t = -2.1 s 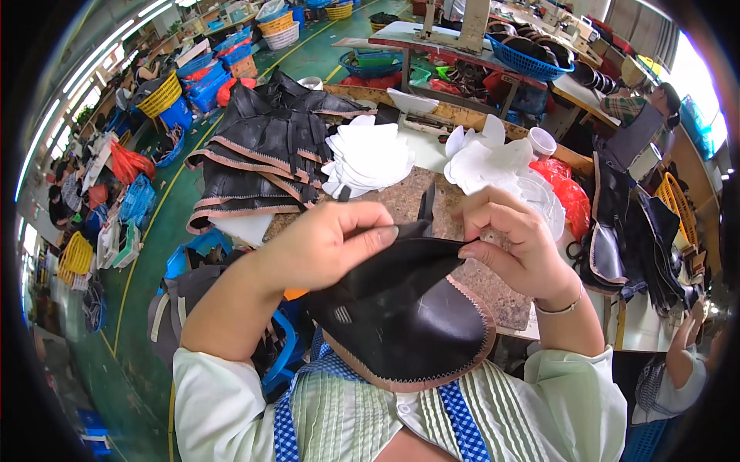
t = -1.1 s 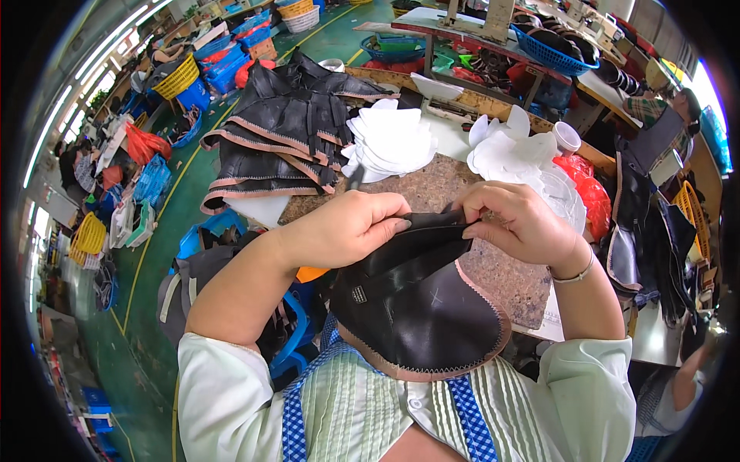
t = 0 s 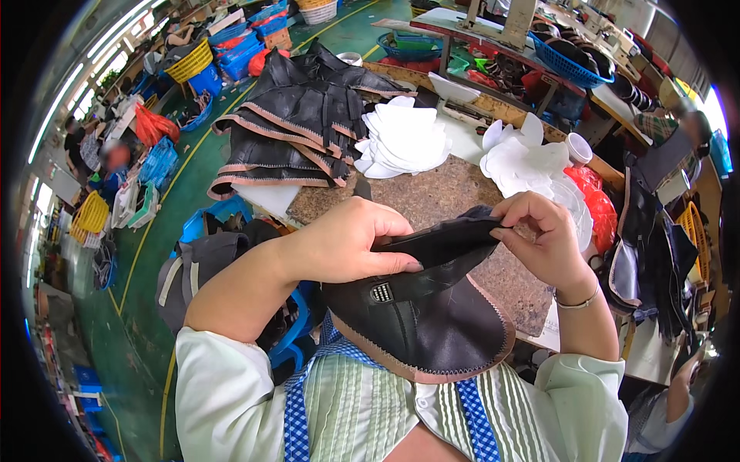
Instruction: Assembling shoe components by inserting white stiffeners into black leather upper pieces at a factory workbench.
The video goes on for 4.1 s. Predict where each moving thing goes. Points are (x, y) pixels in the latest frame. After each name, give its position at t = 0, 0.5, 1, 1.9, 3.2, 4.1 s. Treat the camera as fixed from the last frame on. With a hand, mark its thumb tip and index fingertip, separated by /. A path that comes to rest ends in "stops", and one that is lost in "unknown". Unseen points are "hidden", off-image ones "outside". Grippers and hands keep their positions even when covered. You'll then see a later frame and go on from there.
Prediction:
black leather shoe upper with fur lining: (422, 303) (434, 306) (386, 300) (385, 290) (363, 264) (441, 260)
left hand: (411, 272)/(406, 255) (410, 270)/(402, 258) (369, 289)/(358, 259) (376, 275)/(362, 217) (364, 216)/(361, 215) (347, 301)/(363, 260)
right hand: (499, 235)/(509, 224) (491, 245)/(487, 223) (474, 242)/(468, 234) (424, 267)/(439, 252) (456, 266)/(456, 246) (457, 302)/(474, 284)

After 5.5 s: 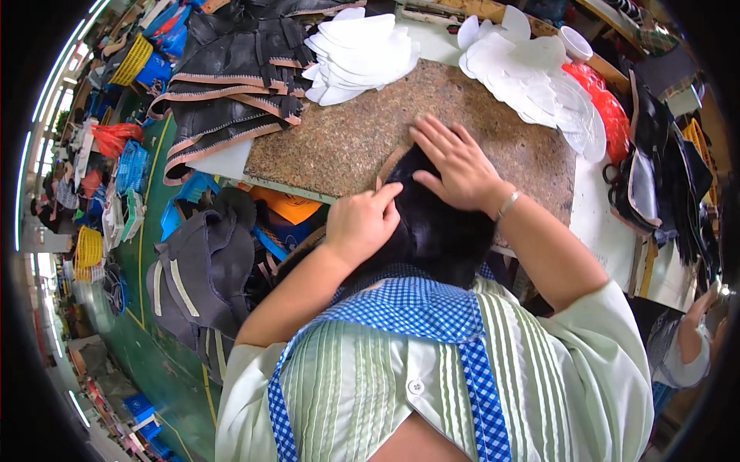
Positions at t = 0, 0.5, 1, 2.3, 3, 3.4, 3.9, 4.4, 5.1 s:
black leather shoe upper with fur lining: (434, 225) (426, 206) (424, 195) (509, 132) (667, 68) (650, 126) (657, 158) stops
black leather shoe upper: (237, 58) (237, 58) (237, 58) (237, 58) (237, 58) (237, 58) (223, 50) (333, 120) (383, 148)
left hand: (388, 204)/(396, 190) (400, 182)/(407, 157) (368, 165)/(376, 139) (369, 150)/(370, 128) (320, 188)/(310, 178) (293, 134)/(293, 118) (191, 59)/(190, 49) (362, 202)/(367, 174) (347, 163)/(383, 155)
right hand: (422, 180)/(421, 133) (481, 230)/(466, 203) (499, 187)/(494, 161) (616, 124)/(555, 79) (689, 133)/(682, 121) (642, 158)/(631, 153) (652, 155)/(647, 153) (419, 136)/(404, 148) (444, 210)/(433, 192)

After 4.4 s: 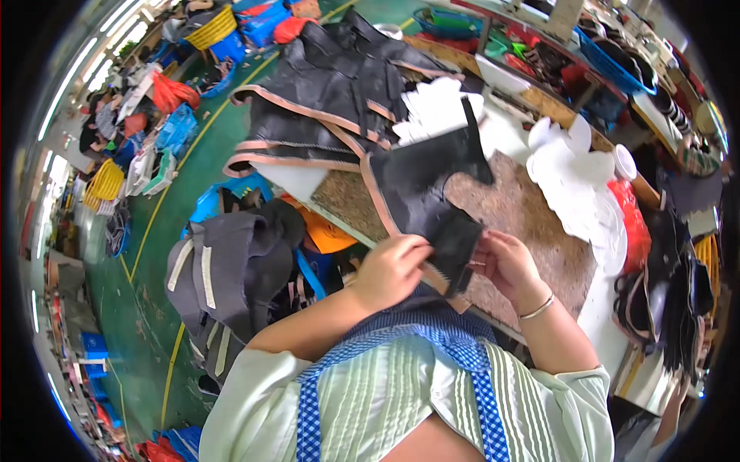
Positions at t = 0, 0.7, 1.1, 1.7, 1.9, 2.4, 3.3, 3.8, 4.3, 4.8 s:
black leather shoe upper: (416, 191) (454, 233) (445, 229) (461, 241) (461, 241) (461, 241) (461, 241) (466, 242) (463, 246) (479, 217)
white toe stiffener: hidden hidden hidden (449, 115) (457, 118) (460, 122) (409, 243) (403, 244) (399, 244) (366, 207)
left hand: (418, 269)/(432, 248) (423, 236)/(449, 237) (349, 201)/(346, 191) (433, 127)/(432, 127) (449, 124)/(446, 124) (452, 118)/(449, 118) (384, 232)/(380, 220) (391, 241)/(377, 219) (391, 222)/(383, 202) (516, 202)/(525, 187)
right hand: (482, 229)/(466, 234) (483, 296)/(478, 278) (537, 291)/(535, 278) (500, 190)/(503, 174) (473, 160)/(463, 139) (461, 161)/(455, 139) (425, 252)/(432, 243) (415, 259)/(427, 238) (510, 226)/(512, 220) (535, 182)/(537, 177)

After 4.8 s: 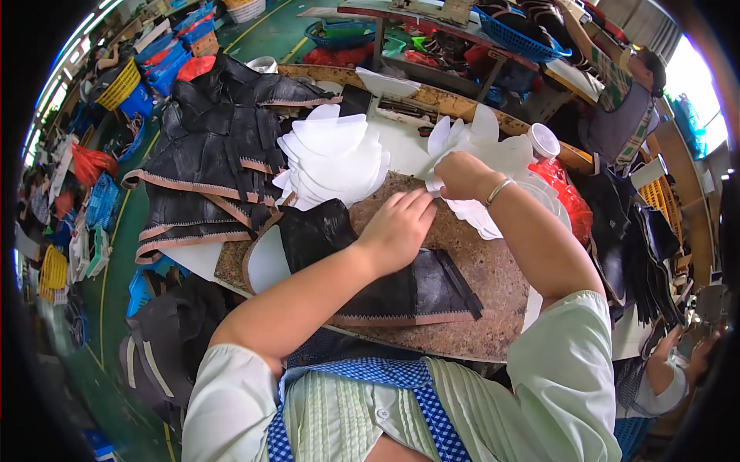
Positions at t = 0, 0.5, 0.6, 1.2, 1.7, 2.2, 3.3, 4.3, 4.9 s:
black leather shoe upper: (364, 277) (364, 277) (364, 277) (364, 277) (364, 277) (364, 277) (346, 299) (346, 304) (352, 300)
white notched heel stiffener: (453, 173) (459, 168) (460, 170) (453, 176) (561, 155) (419, 290) (429, 294) (418, 308) (427, 316)
left hand: (422, 224)/(429, 205) (437, 214)/(443, 196) (438, 216)/(442, 195) (448, 224)/(444, 200) (459, 237)/(455, 207) (391, 296)/(390, 280) (408, 297)/(410, 281) (403, 331)/(409, 315) (419, 323)/(423, 303)
right hand: (445, 188)/(448, 181) (467, 157)/(467, 163) (470, 161)/(469, 163) (462, 169)/(464, 168) (593, 169)/(593, 160) (455, 291)/(457, 286) (436, 309)/(443, 293) (424, 340)/(425, 326) (460, 303)/(451, 295)

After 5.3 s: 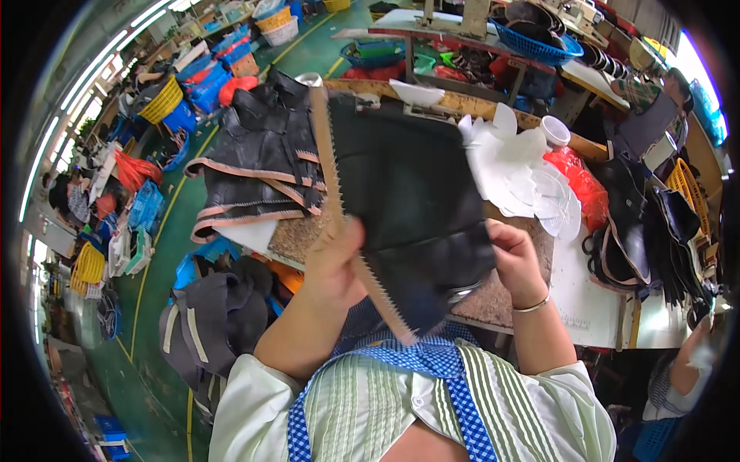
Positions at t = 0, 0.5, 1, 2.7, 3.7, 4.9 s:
black leather shoe upper: (405, 214) (409, 269) (419, 292) (403, 299) (392, 282) (334, 349)
dark fur lining with gray backing: (208, 323) (208, 323) (208, 323) (229, 205) (436, 192) (410, 228)
left hand: (347, 222)/(381, 189) (315, 226)/(303, 213) (421, 253)/(422, 240) (248, 167)/(235, 152) (394, 214)/(386, 228) (362, 333)/(359, 293)
right hand: (487, 255)/(484, 233) (444, 237)/(440, 191) (448, 248)/(453, 226) (430, 240)/(432, 231) (456, 204)/(472, 198) (445, 267)/(433, 252)

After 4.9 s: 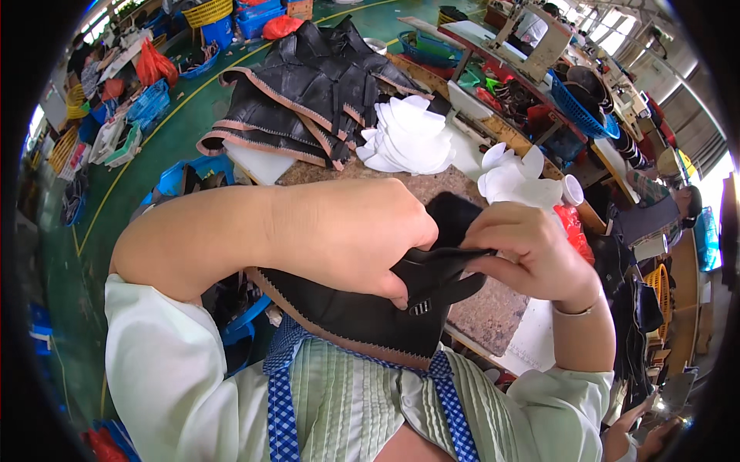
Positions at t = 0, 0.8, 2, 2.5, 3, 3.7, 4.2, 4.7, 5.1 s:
black leather shoe upper: (376, 306) (359, 299) (417, 253) (458, 202) (407, 278) (452, 218) (453, 224) (453, 231) (440, 225)
dark fur lining with gray backing: (453, 217) (398, 207) (430, 166) (478, 182) (434, 246) (418, 243) (423, 244) (410, 247) (387, 243)
left hand: (390, 299)/(397, 258) (369, 269)/(371, 220) (416, 229)/(383, 186) (361, 174)/(378, 150) (316, 271)/(350, 230) (411, 288)/(417, 281) (427, 315)/(436, 309) (413, 324)/(418, 320) (427, 301)/(425, 272)
right hand: (479, 263)/(478, 245) (419, 266)/(429, 249) (446, 235)/(472, 218) (521, 242)/(528, 212) (478, 279)/(517, 252) (476, 283)/(495, 254) (475, 279)/(490, 255) (472, 279)/(479, 274) (468, 271)/(472, 264)

